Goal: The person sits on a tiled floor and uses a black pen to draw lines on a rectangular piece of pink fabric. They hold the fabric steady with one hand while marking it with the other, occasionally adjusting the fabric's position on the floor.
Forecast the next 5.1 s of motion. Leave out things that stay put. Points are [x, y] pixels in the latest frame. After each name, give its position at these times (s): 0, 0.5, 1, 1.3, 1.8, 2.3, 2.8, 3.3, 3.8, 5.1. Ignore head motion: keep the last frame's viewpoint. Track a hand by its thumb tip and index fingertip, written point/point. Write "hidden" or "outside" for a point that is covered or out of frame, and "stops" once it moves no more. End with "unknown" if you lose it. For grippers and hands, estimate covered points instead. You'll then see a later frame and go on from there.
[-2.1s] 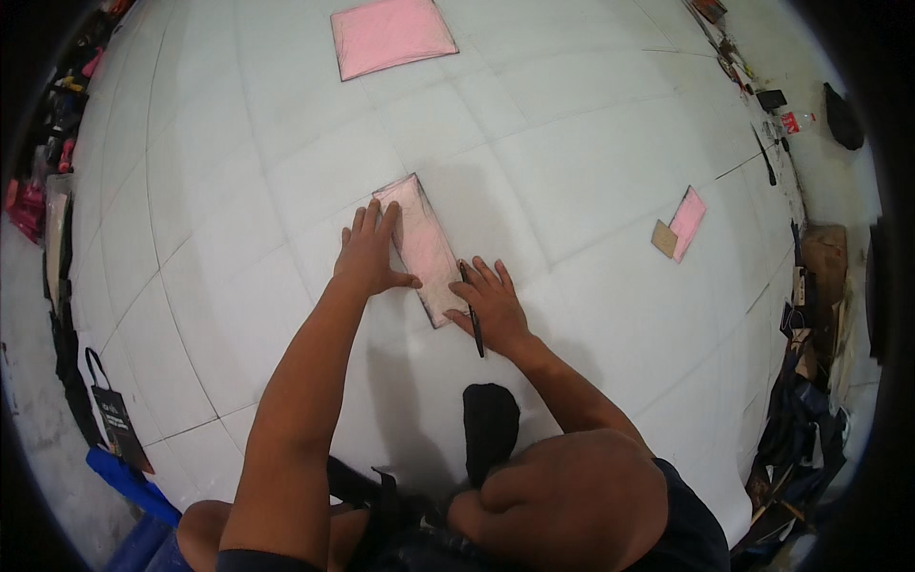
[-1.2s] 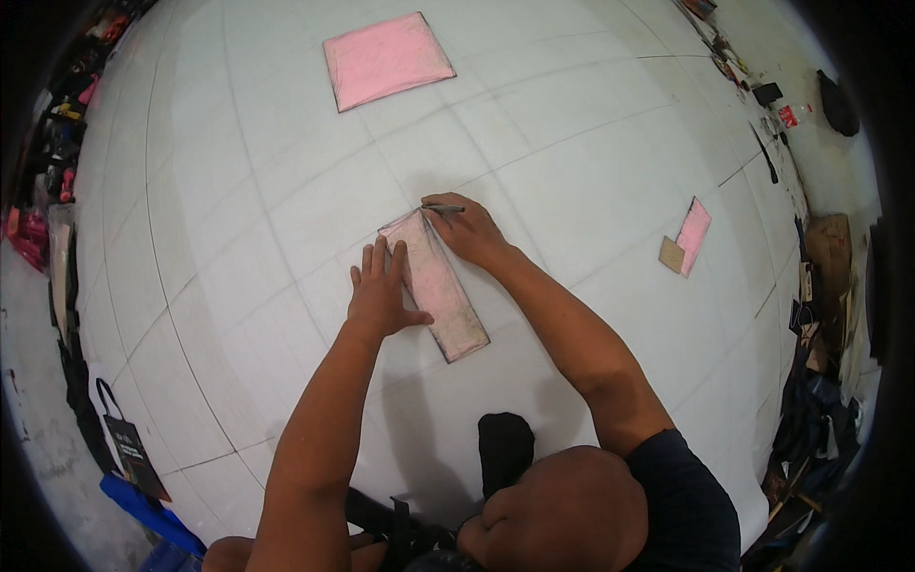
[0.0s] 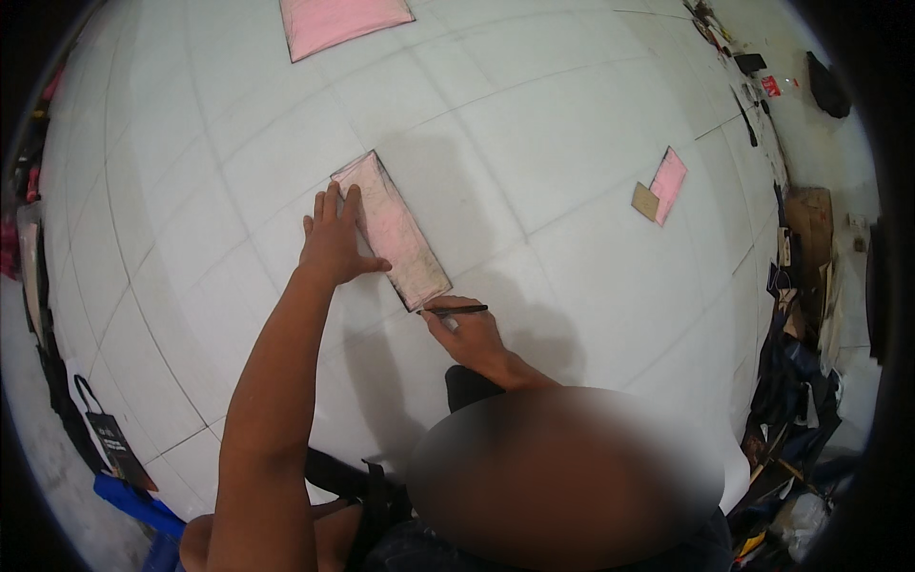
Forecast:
long pale pink rectangular template: [392, 232] [393, 231] [425, 224] [436, 204] [434, 205] [435, 204] [432, 206] [442, 205] [441, 205] hidden
black pen: [456, 309] [497, 288] [472, 306] [483, 288] [483, 289] [484, 287] [480, 293] [480, 148] [446, 149] [498, 284]
left hand: [382, 269]/[352, 186] [383, 269]/[352, 186] [420, 262]/[388, 191] [433, 243]/[401, 172] [429, 244]/[399, 173] [432, 245]/[396, 170] [429, 255]/[394, 173] [434, 256]/[407, 171] [435, 257]/[407, 172] unknown
right hand: [430, 315]/[430, 308] [471, 288]/[473, 287] [469, 301]/[467, 278] [475, 285]/[475, 263] [474, 285]/[474, 265] [473, 285]/[474, 262] [472, 289]/[471, 268] [458, 145]/[455, 133] [434, 145]/[431, 137] [471, 287]/[472, 286]

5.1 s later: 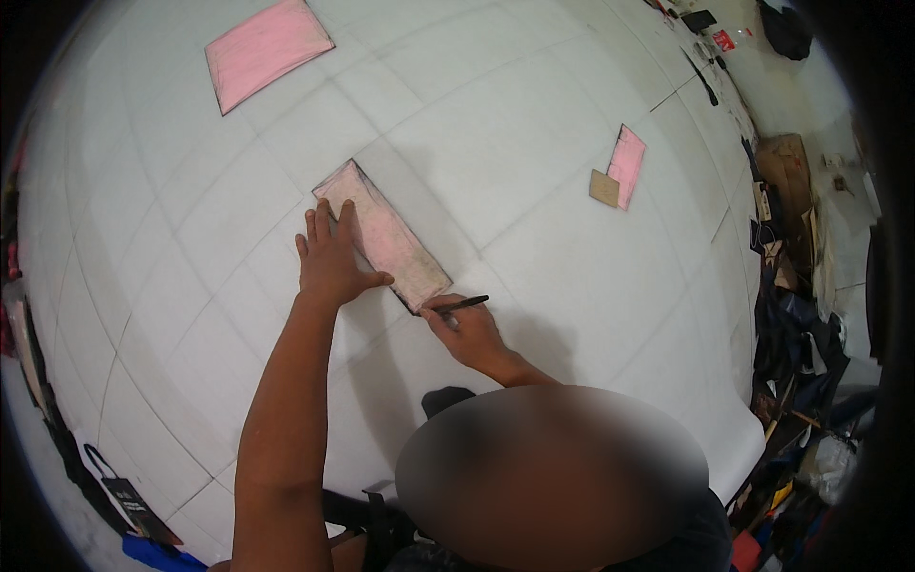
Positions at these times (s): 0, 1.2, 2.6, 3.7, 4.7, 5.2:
long pale pink rectangular template: hidden [431, 190] [431, 190] [434, 210] [416, 206] [417, 205]
black pen: [456, 305] [541, 219] [575, 185] [613, 201] [469, 241] [469, 240]
small brown cardboard piece: [603, 187] [603, 187] hidden [609, 213] [624, 215] [624, 215]
right hand: [429, 314]/[431, 311] [522, 212]/[530, 192] [554, 193]/[564, 167] [598, 193]/[605, 176] [459, 260]/[439, 233] [458, 256]/[438, 231]

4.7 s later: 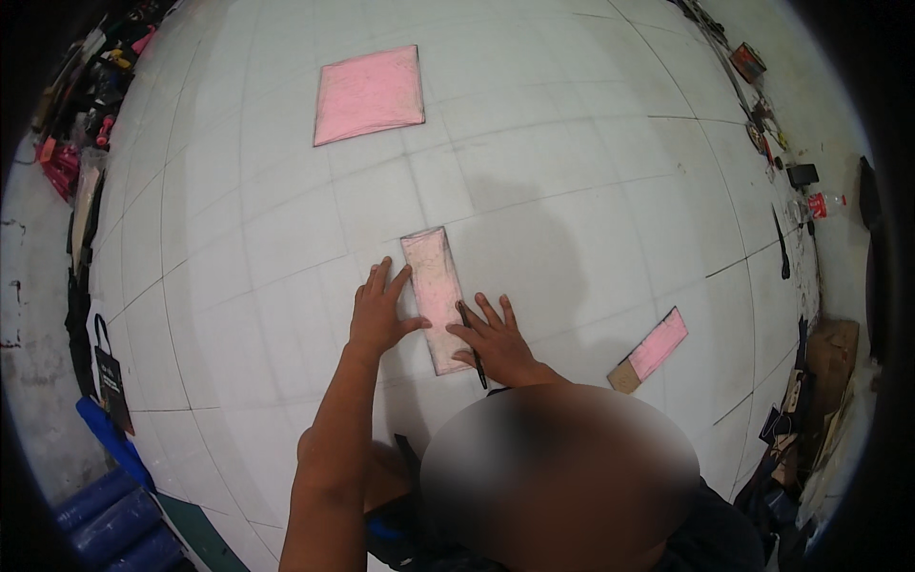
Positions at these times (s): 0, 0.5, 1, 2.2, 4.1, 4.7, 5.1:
long pale pink rectangular template: [436, 300] [438, 300] [439, 300] [439, 301] [467, 303] [483, 288] [483, 289]
black pen: [473, 345] [474, 343] [477, 342] [455, 235] [520, 363] [527, 344] [528, 344]
left hand: [427, 326]/[407, 266] [427, 325]/[407, 266] [431, 342]/[406, 265] [428, 347]/[408, 266] [461, 343]/[431, 268] [478, 329]/[450, 253] [472, 331]/[449, 253]
right hand: [458, 356]/[452, 327] [459, 352]/[452, 324] [459, 352]/[454, 324] [449, 238]/[445, 224] [504, 358]/[503, 336] [513, 340]/[514, 316] [514, 341]/[515, 317]

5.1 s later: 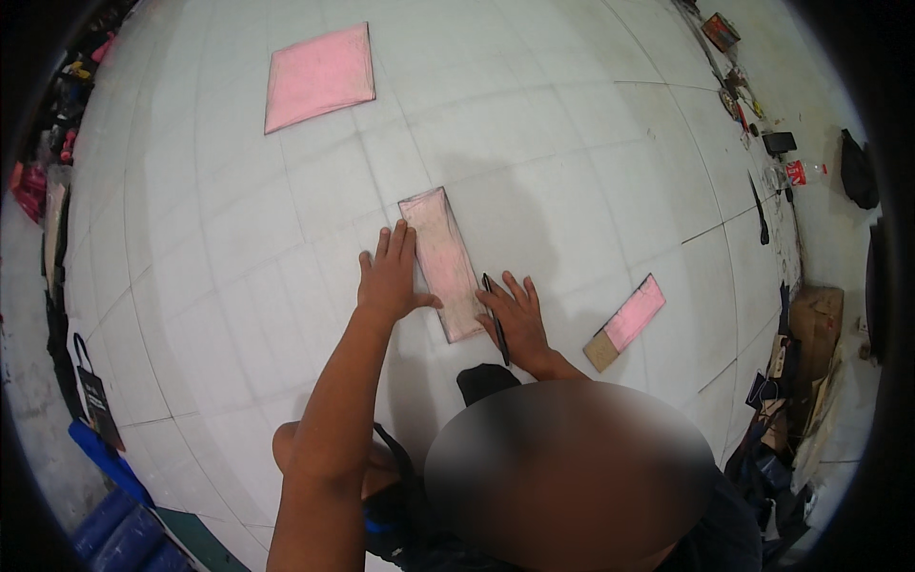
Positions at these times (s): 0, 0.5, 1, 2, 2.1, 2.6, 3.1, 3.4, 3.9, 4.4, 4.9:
black pen: [496, 319] [496, 319] [500, 246] [501, 345] [507, 358] [482, 343] [520, 327] [525, 305] [470, 196] [497, 335] [484, 340]
right hand: [481, 316]/[480, 292] [480, 317]/[479, 291] [482, 239]/[480, 218] [494, 340]/[488, 325] [496, 349]/[493, 337] [460, 350]/[459, 343] [493, 334]/[493, 329] [501, 306]/[501, 299] [456, 200]/[452, 189] [492, 324]/[488, 314] [465, 349]/[464, 337]

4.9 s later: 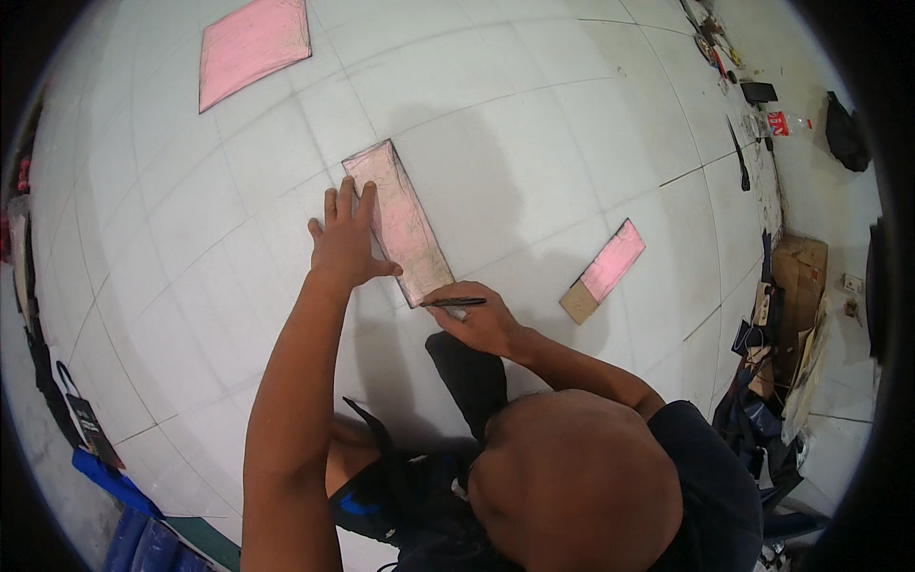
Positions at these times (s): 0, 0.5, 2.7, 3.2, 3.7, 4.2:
long pale pink rectangular template: [399, 223] [399, 223] [358, 264] [358, 264] [405, 208] [458, 194]
black pen: [453, 302] [482, 294] [576, 255] [591, 284] [525, 273] [500, 259]
small bright pink strip: [612, 262] [612, 262] [621, 268] [649, 277] stops
right hand: [434, 313]/[431, 300] [462, 300]/[460, 288] [551, 274]/[562, 253] [587, 281]/[598, 268] [506, 280]/[512, 256] [483, 266]/[483, 240]

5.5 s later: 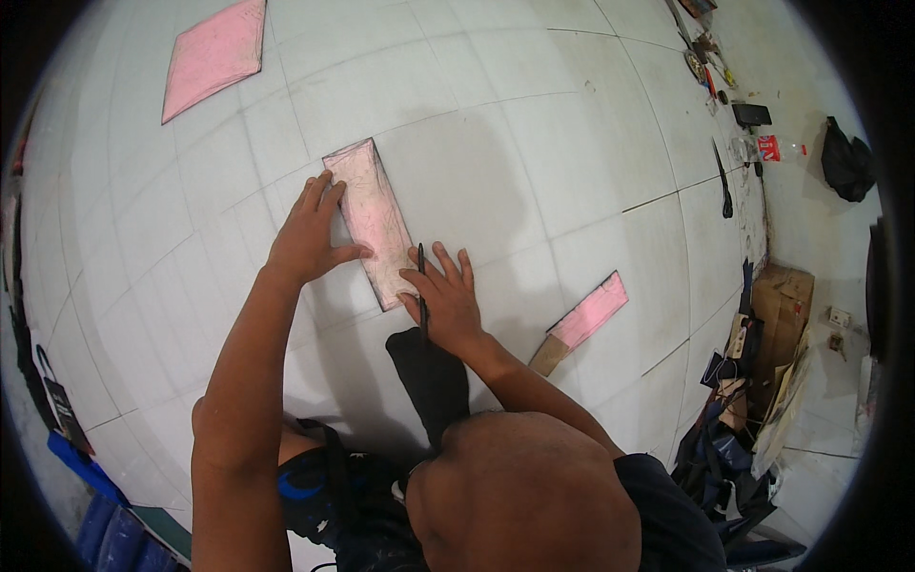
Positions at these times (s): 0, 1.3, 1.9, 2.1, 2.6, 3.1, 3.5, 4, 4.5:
black pen: [422, 292] [409, 137] [392, 181] [429, 279] [453, 263] [444, 274] [390, 200] [439, 240] [412, 316]
left hand: [362, 258]/[338, 182] [361, 266]/[361, 173] stops
right hand: [405, 295]/[405, 271] [388, 146]/[387, 140] [391, 188]/[385, 170] [424, 267]/[414, 253] [437, 279]/[439, 278] [433, 295]/[437, 290] [392, 228]/[409, 222] [408, 249]/[409, 242] [396, 320]/[394, 312]

